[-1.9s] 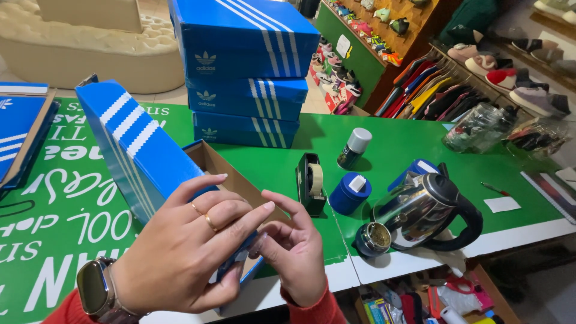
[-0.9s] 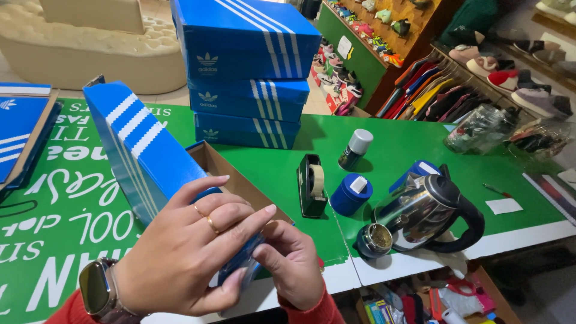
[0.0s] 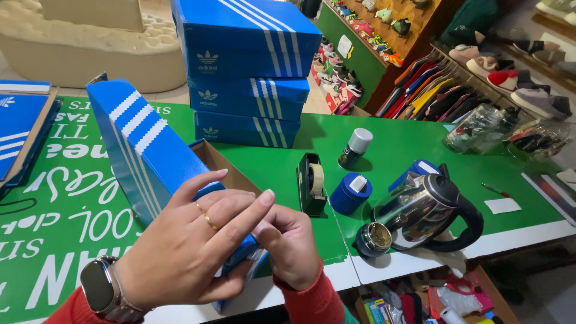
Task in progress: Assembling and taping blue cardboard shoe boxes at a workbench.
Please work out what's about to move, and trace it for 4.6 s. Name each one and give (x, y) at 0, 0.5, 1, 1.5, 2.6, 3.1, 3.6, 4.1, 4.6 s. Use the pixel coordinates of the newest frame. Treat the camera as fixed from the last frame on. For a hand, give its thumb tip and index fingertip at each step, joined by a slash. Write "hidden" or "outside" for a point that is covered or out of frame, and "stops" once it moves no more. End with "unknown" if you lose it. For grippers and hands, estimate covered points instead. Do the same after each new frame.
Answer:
blue shoe box with white stripes: (178, 176) (179, 176) (180, 176) (186, 181) (168, 216) (162, 199) (143, 207) (156, 209) (159, 209)
left hand: (245, 264)/(269, 193) (261, 256)/(255, 238) (238, 266)/(228, 245) (225, 281)/(206, 231) (126, 291)/(104, 248) (204, 293)/(179, 248) (229, 273)/(242, 185) (245, 255)/(246, 183) (246, 240)/(246, 184)
right hand: (259, 224)/(257, 233) (291, 214)/(248, 232) (260, 253)/(251, 243) (289, 218)/(273, 201) (242, 250)/(237, 237) (248, 216)/(238, 194) (272, 209)/(259, 195) (250, 260)/(254, 228) (244, 260)/(249, 228)

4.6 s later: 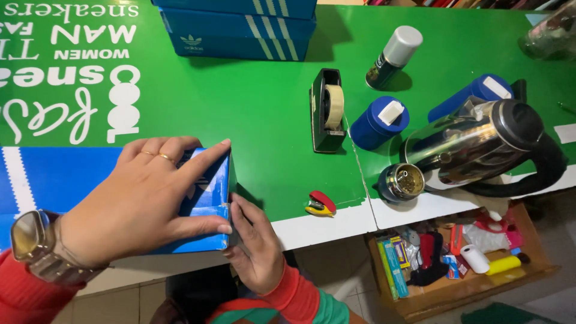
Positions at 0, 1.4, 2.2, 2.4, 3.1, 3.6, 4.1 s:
blue shoe box with white stripes: (79, 196) (114, 205) (64, 209) (67, 209) (61, 208) (47, 212) (46, 212)
strip of clear tape: hidden (335, 136) (318, 228) (274, 253) (240, 237) (237, 239) (234, 239)
left hand: (223, 230)/(221, 145) (229, 228)/(226, 143) (226, 228)/(228, 153) (230, 227)/(233, 150) (228, 221)/(228, 148) stops
right hand: (227, 248)/(234, 204) (347, 144)/(341, 141) (317, 200)/(311, 202) (268, 239)/(263, 245) (237, 244)/(245, 246) (228, 254)/(264, 244) (231, 252)/(255, 245)

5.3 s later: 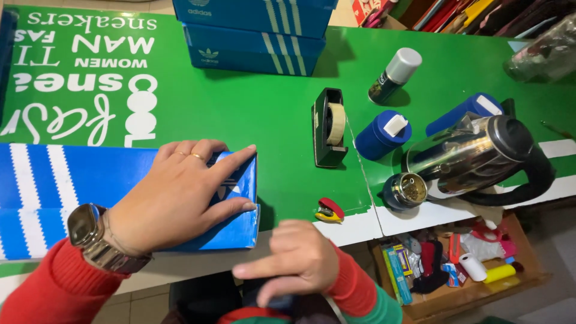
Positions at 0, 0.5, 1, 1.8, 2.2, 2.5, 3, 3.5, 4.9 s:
blue shoe box with white stripes: (101, 193) (124, 200) (95, 223) (131, 205) (113, 205) (114, 200) (115, 197) (113, 199) (90, 204)
strip of clear tape: hidden hidden (333, 147) (335, 158) (348, 207) (291, 244) (282, 240) (268, 222) (246, 236)
left hand: (246, 206)/(250, 148) (245, 208)/(250, 149) (248, 221)/(257, 159) (247, 212)/(252, 153) (248, 210)/(251, 153) (252, 209)/(254, 152) (252, 205)/(255, 150) (253, 206)/(255, 148) (241, 211)/(249, 158)
right hand: (263, 297)/(245, 260) (349, 145)/(345, 147) (335, 149)/(332, 149) (336, 165)/(333, 164) (339, 192)/(339, 187) (288, 229)/(284, 232) (271, 224)/(271, 233) (270, 223)/(268, 231) (249, 265)/(233, 236)

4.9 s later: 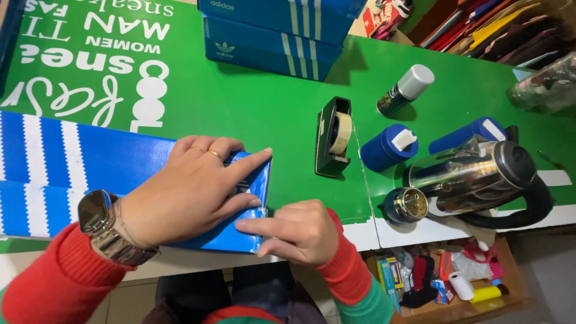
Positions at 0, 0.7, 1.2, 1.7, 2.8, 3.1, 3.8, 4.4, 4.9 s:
blue shoe box with white stripes: (110, 183) (139, 189) (144, 193) (143, 188) (137, 185) (137, 185) (130, 184) (121, 192) (130, 193)
strip of clear tape: hidden hidden (328, 145) (332, 157) (331, 220) (290, 238) (269, 218) (256, 219) (257, 224)
left hand: (253, 203)/(265, 152) (251, 219)/(258, 156) (248, 204)/(258, 153) (250, 200)/(261, 150) (261, 199)/(270, 152) stops
right hand: (257, 256)/(244, 226) (352, 170)/(351, 162) (330, 151)/(328, 150) (338, 169)/(331, 162) (331, 202)/(328, 198) (286, 218)/(279, 223) (271, 215)/(266, 220) (259, 215)/(268, 227) (268, 269)/(258, 225)

